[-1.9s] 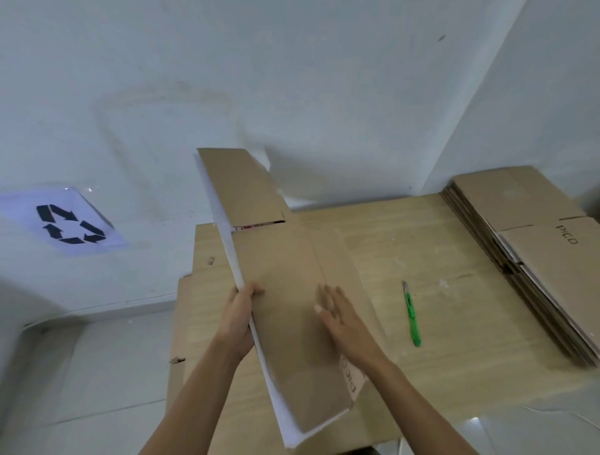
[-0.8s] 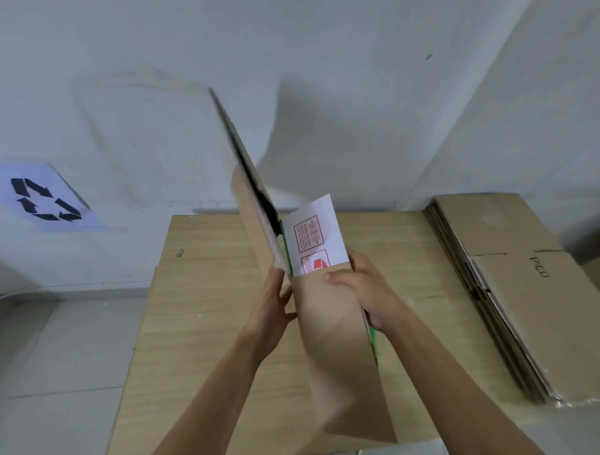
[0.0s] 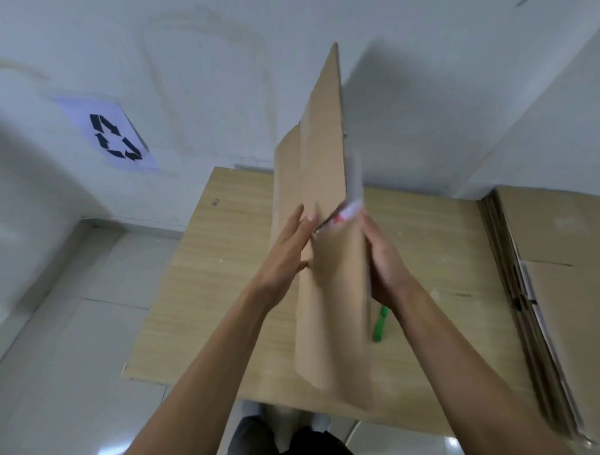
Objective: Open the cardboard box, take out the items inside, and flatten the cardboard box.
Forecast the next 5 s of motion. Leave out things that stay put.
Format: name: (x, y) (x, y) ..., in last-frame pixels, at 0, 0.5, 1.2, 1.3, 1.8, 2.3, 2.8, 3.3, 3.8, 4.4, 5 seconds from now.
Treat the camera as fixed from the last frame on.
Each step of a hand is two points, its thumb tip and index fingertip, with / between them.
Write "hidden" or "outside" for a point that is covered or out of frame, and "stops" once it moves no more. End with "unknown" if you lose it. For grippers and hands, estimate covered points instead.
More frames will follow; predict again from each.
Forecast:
brown cardboard box with white printed lining: (323, 244) (278, 267) (289, 285) (289, 281) (292, 277) (283, 287) (363, 301) outside outside outside outside
left hand: (319, 213)/(312, 204) (231, 248)/(244, 227) (251, 288)/(242, 257) (276, 279)/(271, 248) (297, 279)/(296, 254) (247, 249)/(245, 253) (299, 253)/(309, 242) (498, 299)/(499, 289) (599, 328)/(599, 321) (599, 342)/(541, 322) (554, 339)/(509, 304)
right hand: (345, 215)/(319, 215) (351, 259)/(344, 273) (329, 300)/(341, 270) (314, 287)/(325, 259) (307, 274)/(318, 253) (347, 261)/(344, 262) (451, 261)/(434, 264) outside outside outside outside

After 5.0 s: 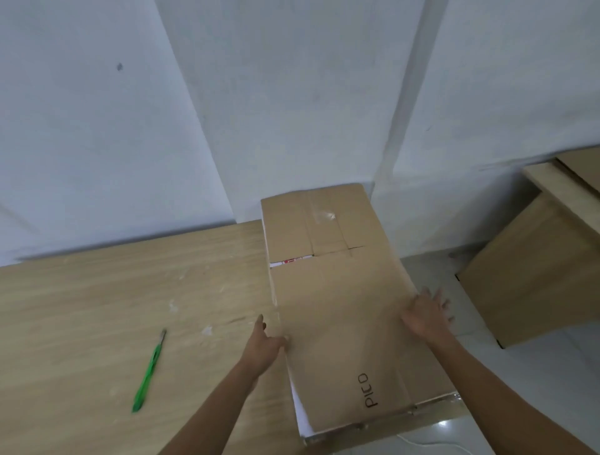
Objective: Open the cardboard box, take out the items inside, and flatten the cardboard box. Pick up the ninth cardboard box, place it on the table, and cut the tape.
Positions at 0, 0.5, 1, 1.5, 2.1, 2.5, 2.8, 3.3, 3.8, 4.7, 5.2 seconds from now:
brown cardboard box with white printed lining: (342, 296) (343, 275) stops
left hand: (284, 339)/(260, 316) (77, 436)/(84, 417) outside outside outside outside outside outside outside outside outside
right hand: (407, 312)/(424, 291) (202, 347)/(199, 326) outside outside outside outside outside outside outside outside outside

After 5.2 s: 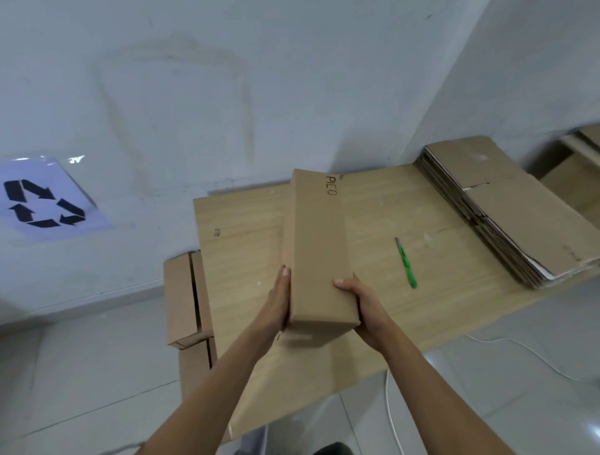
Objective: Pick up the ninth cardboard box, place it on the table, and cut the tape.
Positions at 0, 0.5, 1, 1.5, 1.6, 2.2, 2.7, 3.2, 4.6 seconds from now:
brown cardboard box with orange printed lining: (319, 255) (330, 231) (348, 237) (345, 235) (352, 235) (371, 246) (375, 250) stops
green utility knife: (406, 264) (406, 264) (406, 264) (405, 247) (406, 230) (371, 203) (330, 214) (325, 219) (349, 233)
left hand: (287, 264)/(294, 270) (324, 259)/(291, 251) (348, 259)/(309, 273) (341, 261)/(309, 272) (353, 266)/(323, 284) (316, 217)/(297, 214) (305, 225)/(302, 227) stops
right hand: (333, 284)/(325, 270) (380, 248)/(363, 247) (408, 264)/(419, 258) (404, 253)/(404, 251) (406, 235)/(405, 237) (372, 204)/(370, 206) (329, 208)/(331, 213) (326, 215)/(326, 217) (350, 229)/(351, 232)

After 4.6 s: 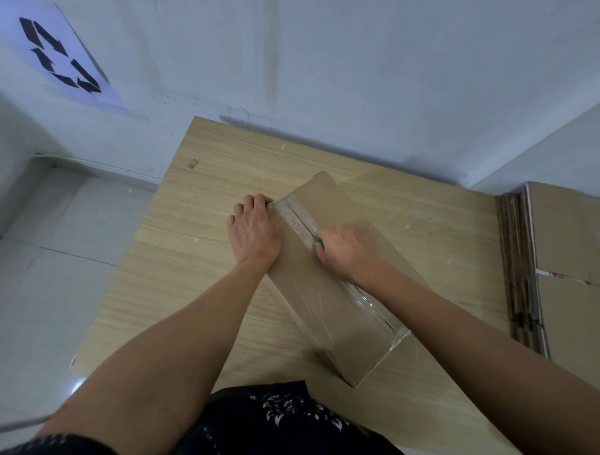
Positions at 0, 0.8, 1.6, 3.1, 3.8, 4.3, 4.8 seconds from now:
brown cardboard box with orange printed lining: (333, 281) (333, 269) (337, 272) (326, 262) (331, 268) (343, 272) (340, 273)
green utility knife: (321, 243) (386, 320) (428, 385) (411, 383) (373, 434) (390, 426) (370, 401)
left hand: (264, 203)/(265, 206) (266, 205)/(264, 203) (277, 211)/(280, 194) (413, 313)/(414, 275) (435, 335)/(428, 277) (352, 252)/(356, 207) (346, 243)/(318, 195)
right hand: (319, 239)/(324, 243) (385, 313)/(386, 320) (423, 380)/(423, 389) (412, 357)/(399, 371) (368, 395)/(361, 413) (401, 399)/(386, 399) (390, 385)/(386, 367)

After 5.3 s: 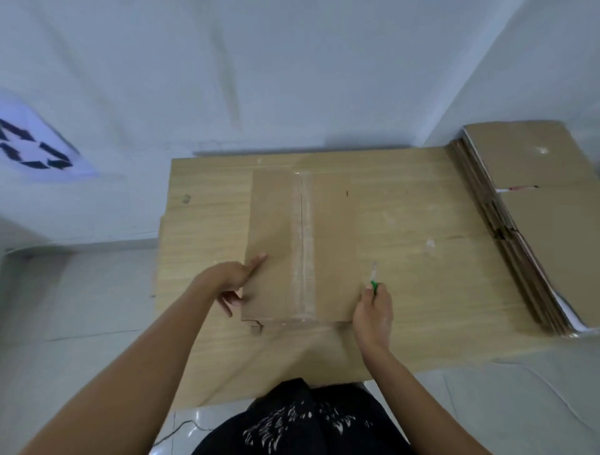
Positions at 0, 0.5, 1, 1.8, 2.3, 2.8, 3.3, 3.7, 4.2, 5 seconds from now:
brown cardboard box with orange printed lining: (303, 247) (276, 235) (272, 227) (282, 226) (278, 227) (276, 228) (277, 227) (279, 229) (241, 238) (263, 233)
green utility knife: (375, 288) (374, 261) (406, 278) (436, 250) (430, 252) (414, 290) (425, 270) (398, 262) (363, 256) (363, 256)
left hand: (267, 252)/(241, 277) (269, 262)/(279, 304) (360, 226)/(343, 216) (362, 227)/(354, 229) (358, 227)/(354, 227) (357, 229)/(351, 229) (358, 258)/(341, 223) (349, 263)/(332, 230) (300, 283)/(281, 270) (268, 265)/(263, 273)
right hand: (374, 286)/(365, 292) (373, 245)/(362, 250) (368, 275)/(359, 283) (360, 267)/(353, 278) (358, 263)/(349, 275) (333, 293)/(330, 307) (374, 271)/(367, 280) (360, 282)/(382, 257) (310, 259)/(304, 234) (298, 257)/(298, 237)

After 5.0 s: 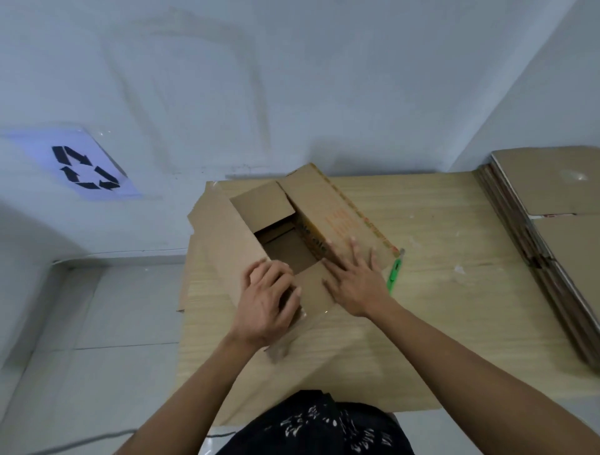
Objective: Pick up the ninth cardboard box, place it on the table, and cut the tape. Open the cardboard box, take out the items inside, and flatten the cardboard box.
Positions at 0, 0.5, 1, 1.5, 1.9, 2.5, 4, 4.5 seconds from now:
brown cardboard box with orange printed lining: (291, 253) (299, 242) (299, 240) (288, 249) (296, 246) (305, 243) (269, 187) (287, 260)
left hand: (295, 285)/(291, 293) (243, 324)/(243, 304) (271, 272)/(264, 268) (269, 273)/(234, 231) (280, 274)/(222, 251) (257, 255)/(221, 245) (185, 199)/(207, 203) (260, 258)/(222, 235)
right hand: (324, 278)/(323, 258) (347, 264)/(346, 247) (324, 288)/(341, 276) (340, 284)/(351, 259) (310, 271)/(359, 248) (401, 245)/(410, 227) (335, 156)/(314, 166) (378, 234)/(368, 233)

